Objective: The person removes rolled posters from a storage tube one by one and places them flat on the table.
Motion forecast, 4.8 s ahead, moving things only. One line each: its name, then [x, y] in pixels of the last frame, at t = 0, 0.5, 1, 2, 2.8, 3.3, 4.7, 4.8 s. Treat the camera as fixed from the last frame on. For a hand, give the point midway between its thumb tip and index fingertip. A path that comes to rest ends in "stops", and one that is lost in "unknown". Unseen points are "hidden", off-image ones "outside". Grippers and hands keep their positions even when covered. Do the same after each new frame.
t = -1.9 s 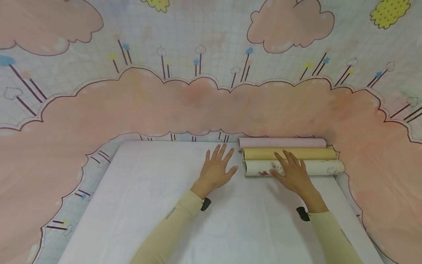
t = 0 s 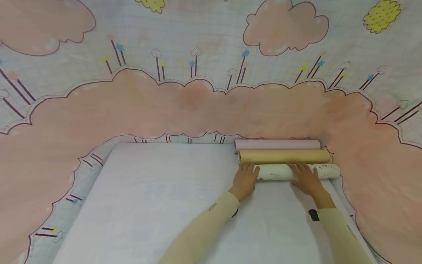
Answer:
white floral storage tube: [290, 172] [289, 173] [284, 176] [255, 184] [251, 185] stops
left hand: [252, 174] [249, 172] [235, 175] [206, 185] [193, 179] [188, 180] [191, 185] [189, 185]
right hand: [285, 173] [284, 173] [274, 177] [247, 185] [231, 180] [218, 181] [219, 184] unknown

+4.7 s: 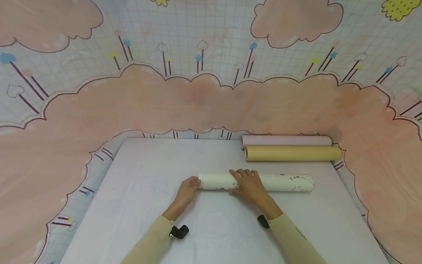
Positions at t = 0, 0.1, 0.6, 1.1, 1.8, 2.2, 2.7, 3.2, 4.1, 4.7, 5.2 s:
white floral storage tube: [258, 182] [258, 182] [258, 182] [259, 181] [266, 181] [270, 181] [274, 181] [280, 183] [289, 184] [299, 184] [306, 184]
glossy photo poster with white back: [200, 181] [200, 181] [199, 181] [198, 179] [198, 177] [199, 176] [199, 176] [198, 176] [198, 176] [193, 175] [189, 175]
left hand: [197, 181] [196, 180] [196, 182] [193, 179] [187, 177] [183, 177] [179, 175] [172, 175] [160, 174] [147, 174] [143, 175]

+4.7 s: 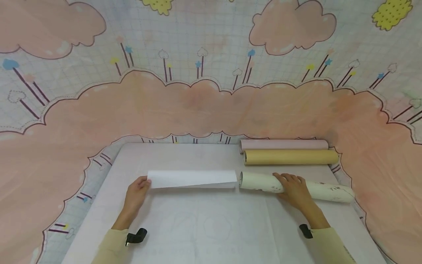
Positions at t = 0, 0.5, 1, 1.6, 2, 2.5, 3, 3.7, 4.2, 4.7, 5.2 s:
white floral storage tube: [297, 187] [305, 186] [304, 181] stops
glossy photo poster with white back: [193, 179] [188, 179] [192, 178] [206, 176] [214, 180] [216, 180] [220, 189] [213, 188] [221, 175] [219, 171] [216, 173]
left hand: [147, 179] [143, 180] [146, 178] [160, 174] [173, 170] [177, 170] [177, 169] [174, 164] [181, 168] [197, 174] [188, 172]
right hand: [271, 184] [278, 183] [278, 179] [262, 176] [237, 184] [228, 188] [235, 183] [237, 182] [242, 176] [241, 175] [238, 178]

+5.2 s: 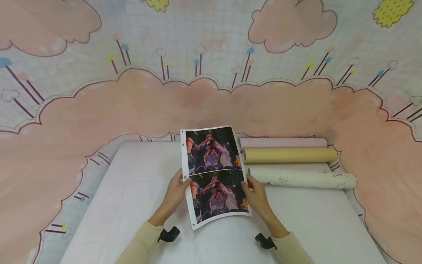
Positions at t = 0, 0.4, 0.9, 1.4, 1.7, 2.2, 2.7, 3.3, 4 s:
glossy photo poster with white back: [215, 172] [214, 176] [217, 178] [221, 176] [220, 177] [218, 179] [205, 180] [188, 178] [166, 175]
left hand: [187, 171] [181, 170] [187, 172] [187, 170] [186, 171] [183, 171] [172, 175] [155, 174] [135, 174]
right hand: [237, 177] [235, 176] [239, 173] [244, 170] [245, 171] [241, 171] [230, 175] [213, 173] [190, 170]

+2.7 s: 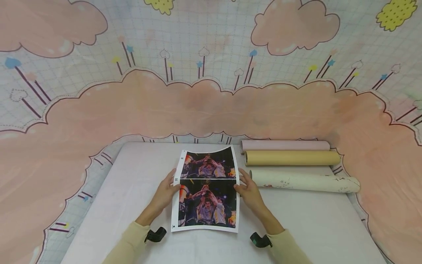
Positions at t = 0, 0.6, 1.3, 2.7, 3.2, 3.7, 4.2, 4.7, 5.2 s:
glossy photo poster with white back: [207, 180] [190, 179] [168, 175] [154, 171] stops
left hand: [174, 176] [157, 175] [137, 174] [114, 169] [120, 172] [141, 173] [162, 172] [194, 170] [212, 166]
right hand: [232, 176] [215, 175] [192, 171] [192, 171] [205, 177] [221, 180] [236, 179] [251, 177] [265, 171]

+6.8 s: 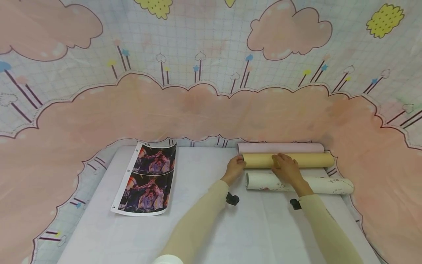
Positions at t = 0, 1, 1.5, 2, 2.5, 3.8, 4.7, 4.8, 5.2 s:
yellow storage tube: [289, 161] [292, 159] [292, 157] [294, 156] [292, 162] [266, 193] [260, 194] stops
left hand: [240, 160] [248, 158] [247, 155] [243, 154] [233, 162] [206, 192] [202, 196] stops
right hand: [268, 162] [275, 157] [277, 156] [277, 156] [273, 163] [247, 194] [242, 195] [242, 196] [236, 196]

